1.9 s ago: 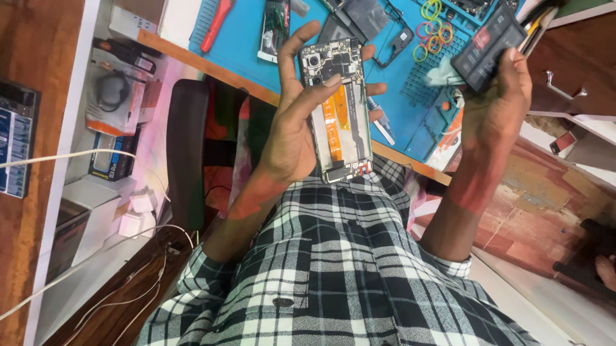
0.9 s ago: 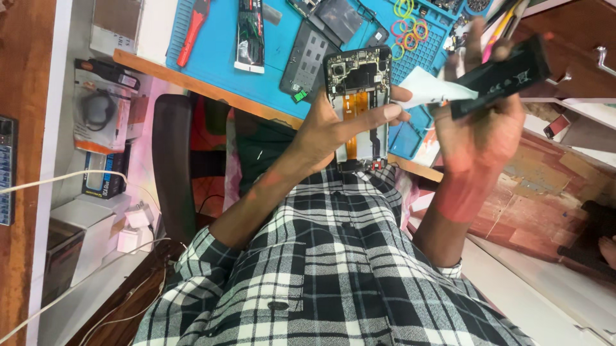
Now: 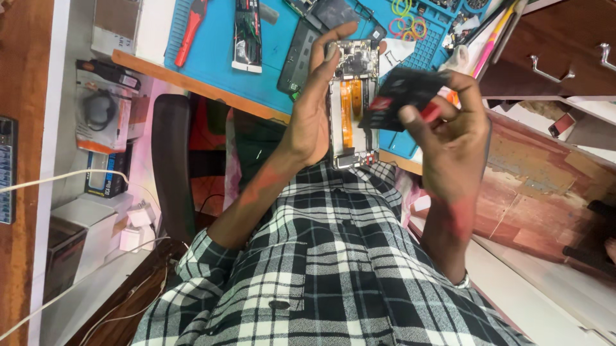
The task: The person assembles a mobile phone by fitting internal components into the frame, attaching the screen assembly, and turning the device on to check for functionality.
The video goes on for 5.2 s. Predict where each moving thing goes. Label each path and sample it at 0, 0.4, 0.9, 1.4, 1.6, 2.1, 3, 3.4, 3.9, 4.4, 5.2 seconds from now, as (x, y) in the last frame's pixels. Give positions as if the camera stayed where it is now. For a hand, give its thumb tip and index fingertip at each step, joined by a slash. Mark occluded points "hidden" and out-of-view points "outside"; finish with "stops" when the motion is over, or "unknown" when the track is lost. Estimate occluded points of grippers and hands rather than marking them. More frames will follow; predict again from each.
black smartphone with open back: (352, 103) (351, 98) (350, 95) (346, 100) (350, 102) (345, 97) (345, 89) (345, 94) (358, 105) (355, 104) (341, 96)
black phone battery with red tab: (402, 99) (368, 120) (355, 119) (349, 125) (353, 124) (349, 121) (352, 114) (351, 120) (354, 130) (351, 129) (347, 123)
left hand: (330, 55)/(351, 31) (321, 56)/(347, 34) (314, 61)/(343, 36) (361, 101)/(339, 38) (364, 103)/(340, 37) (360, 92)/(330, 21) (340, 115)/(320, 46) (340, 124)/(318, 52) (346, 146)/(325, 81) (345, 146)/(324, 80) (337, 129)/(308, 57)
right hand: (404, 109)/(433, 80) (372, 131)/(384, 87) (363, 129)/(380, 92) (369, 132)/(384, 111) (379, 119)/(387, 112) (381, 127)/(400, 107) (402, 114)/(391, 125) (381, 112)/(379, 114) (390, 97)/(394, 81) (390, 92)/(388, 76) (375, 86)/(371, 63)

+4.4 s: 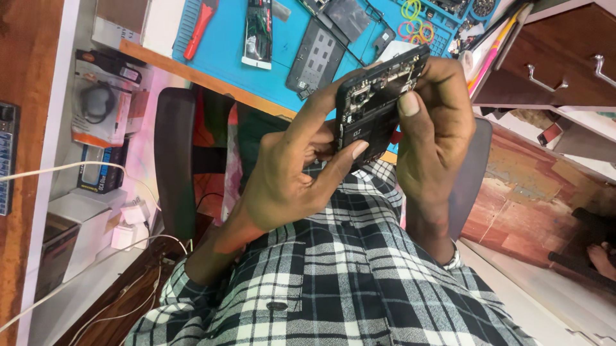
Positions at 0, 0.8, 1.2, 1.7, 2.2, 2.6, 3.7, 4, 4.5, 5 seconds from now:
black smartphone with open back: (375, 106) (358, 97) (356, 89) (343, 112) (342, 116) (317, 102) (322, 133) (328, 124) (327, 104) (330, 75)
black phone battery with red tab: (370, 131) (363, 124) (369, 116) (365, 130) (366, 137) hidden hidden hidden hidden hidden
left hand: (363, 147)/(348, 80) (355, 130)/(328, 56) (350, 136)/(309, 45) (313, 128)/(327, 64) (319, 108)/(329, 90) (330, 96)/(326, 91) (342, 118)/(327, 116) (351, 99)/(339, 93) (345, 71)/(337, 53) (352, 46)/(342, 28)
right hand: (411, 95)/(409, 79) (393, 88)/(389, 66) (393, 112)/(384, 81) (402, 113)/(383, 105) (427, 158)/(363, 122) (371, 130)/(365, 114) (360, 143)/(360, 134) (368, 129)/(367, 121) (378, 113)/(373, 98) (377, 83)/(376, 77)

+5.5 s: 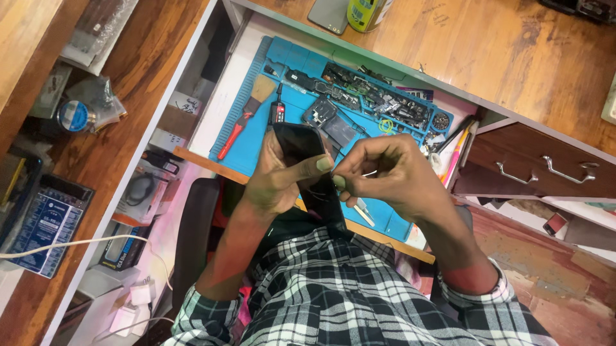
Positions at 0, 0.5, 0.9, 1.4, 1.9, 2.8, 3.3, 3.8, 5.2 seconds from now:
black smartphone with open back: (312, 175) (313, 179) (310, 184) (313, 184) (309, 191) (328, 201) (325, 191) (317, 187) (333, 190)
left hand: (325, 163)/(318, 157) (327, 167)/(320, 162) (324, 170)/(318, 163) (328, 170)/(319, 164) (324, 176)/(313, 173) (346, 187)/(330, 182) (331, 164)/(329, 163) (321, 163)/(320, 158) (312, 162)/(335, 161)
right hand: (344, 182)/(342, 178) (346, 185)/(343, 183) (343, 186)/(340, 185) (344, 187)/(341, 186) (345, 191)/(340, 189) (357, 192)/(356, 194) (345, 180)/(345, 183) (338, 177)/(337, 183) (330, 202)/(329, 183)

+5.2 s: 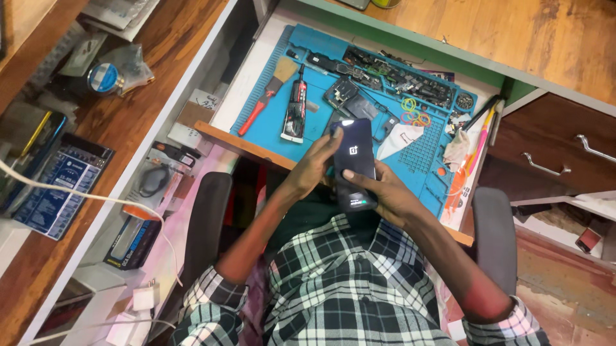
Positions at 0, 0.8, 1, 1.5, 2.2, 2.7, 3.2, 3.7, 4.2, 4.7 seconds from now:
black smartphone with open back: (353, 164) (369, 148) (369, 150) (348, 152) (309, 124) (322, 130) (329, 133) stops
left hand: (333, 132)/(355, 138) (355, 149)/(364, 133) (354, 144)/(361, 132) (346, 143)/(352, 136) (304, 115)/(316, 106) (318, 122)/(325, 105) (327, 125)/(332, 110) stops
right hand: (350, 175)/(348, 161) (370, 151)/(362, 148) (374, 146)/(360, 145) (365, 158)/(366, 170) (305, 213)/(295, 203) (540, 138)/(548, 132) (454, 135)/(462, 118) (408, 136)/(413, 132) (411, 137)/(417, 130) (437, 129)/(433, 116)

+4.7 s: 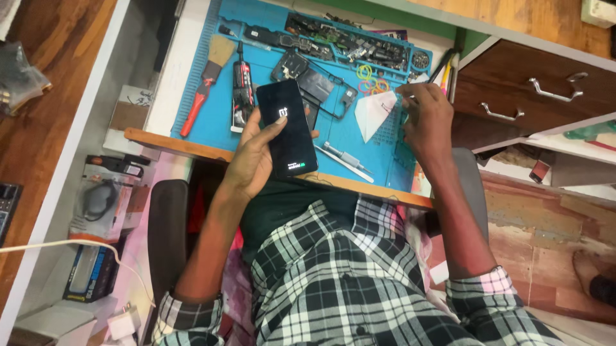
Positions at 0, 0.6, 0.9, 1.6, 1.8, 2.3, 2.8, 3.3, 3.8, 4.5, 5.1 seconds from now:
left hand: (281, 118)/(285, 97) (289, 120)/(294, 98) (292, 121)/(292, 98) (292, 121)/(291, 98) (291, 122)/(290, 99) (291, 122)/(289, 98) (278, 115)/(285, 97) (269, 108)/(289, 96) (270, 110)/(288, 98) stops
right hand: (407, 103)/(401, 89) (443, 68)/(444, 64) (431, 80)/(430, 75) (449, 65)/(449, 59) (425, 85)/(426, 73) (417, 94)/(417, 83) (412, 92)/(415, 85) (419, 89)/(422, 85) (408, 92)/(423, 91) (412, 90)/(416, 89) (445, 72)/(444, 74)

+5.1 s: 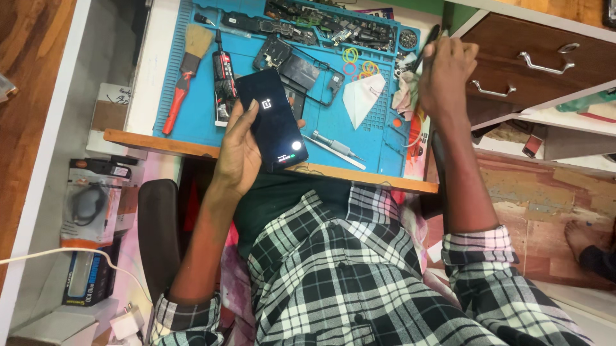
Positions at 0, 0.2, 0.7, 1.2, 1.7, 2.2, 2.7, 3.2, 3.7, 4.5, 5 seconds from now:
right hand: (431, 48)/(431, 51) (435, 34)/(440, 42) (423, 41)/(422, 39) (412, 92)/(411, 67) (408, 82)/(402, 73) (403, 76)/(409, 62) (406, 73)/(405, 52) (419, 67)/(423, 60) (420, 67)/(426, 59) (433, 52)/(427, 45) (440, 46)/(443, 34)

